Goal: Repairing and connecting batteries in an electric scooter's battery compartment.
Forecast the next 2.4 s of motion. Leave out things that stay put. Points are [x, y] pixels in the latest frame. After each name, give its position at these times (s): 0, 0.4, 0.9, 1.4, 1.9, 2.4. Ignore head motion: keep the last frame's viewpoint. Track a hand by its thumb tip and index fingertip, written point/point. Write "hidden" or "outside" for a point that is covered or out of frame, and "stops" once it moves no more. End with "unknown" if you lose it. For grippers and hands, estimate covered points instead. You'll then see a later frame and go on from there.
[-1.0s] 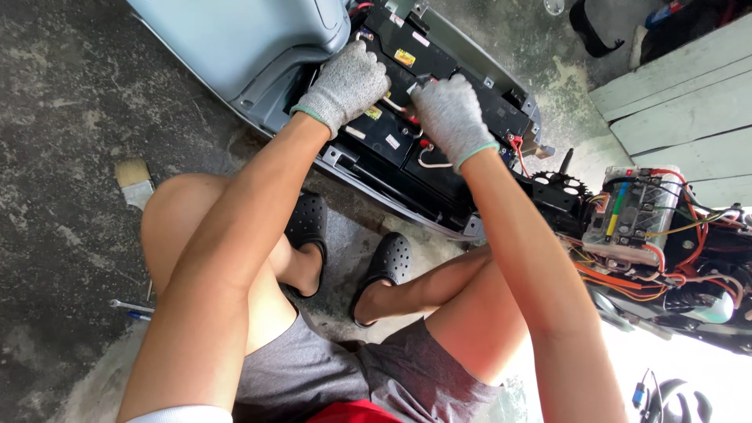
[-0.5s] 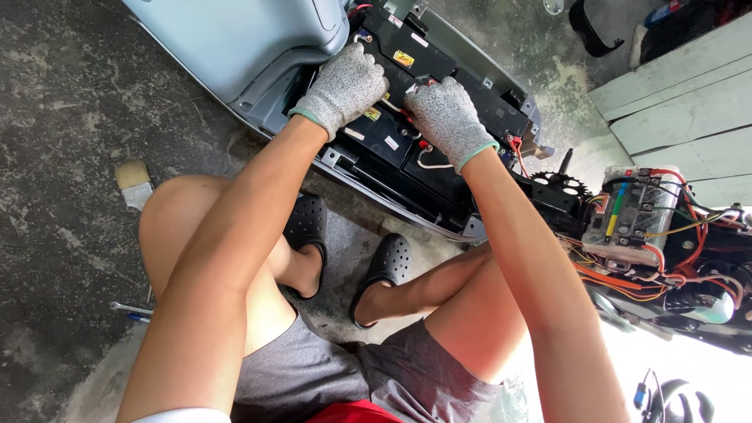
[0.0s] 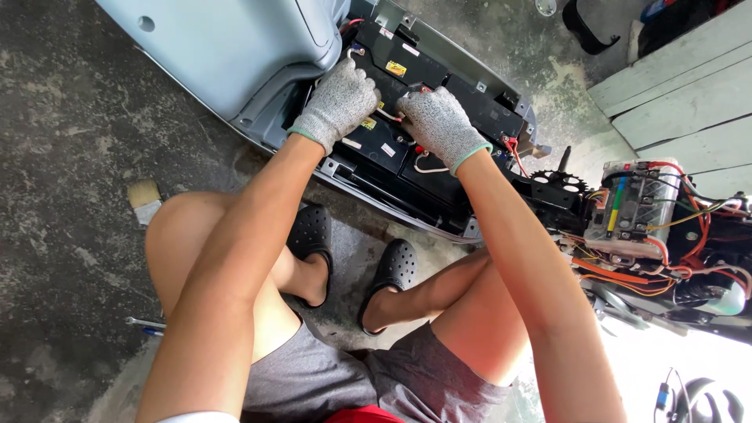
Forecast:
left hand: [364, 100]/[363, 100] [365, 102]/[364, 101] [368, 102]/[366, 100] [391, 105]/[392, 101] [481, 238]/[504, 182] [478, 236]/[507, 200]
right hand: [404, 123]/[409, 117] [413, 115]/[415, 115] [410, 125]/[420, 117] [521, 160]/[525, 142] [513, 212]/[513, 202] [494, 221]/[496, 209]

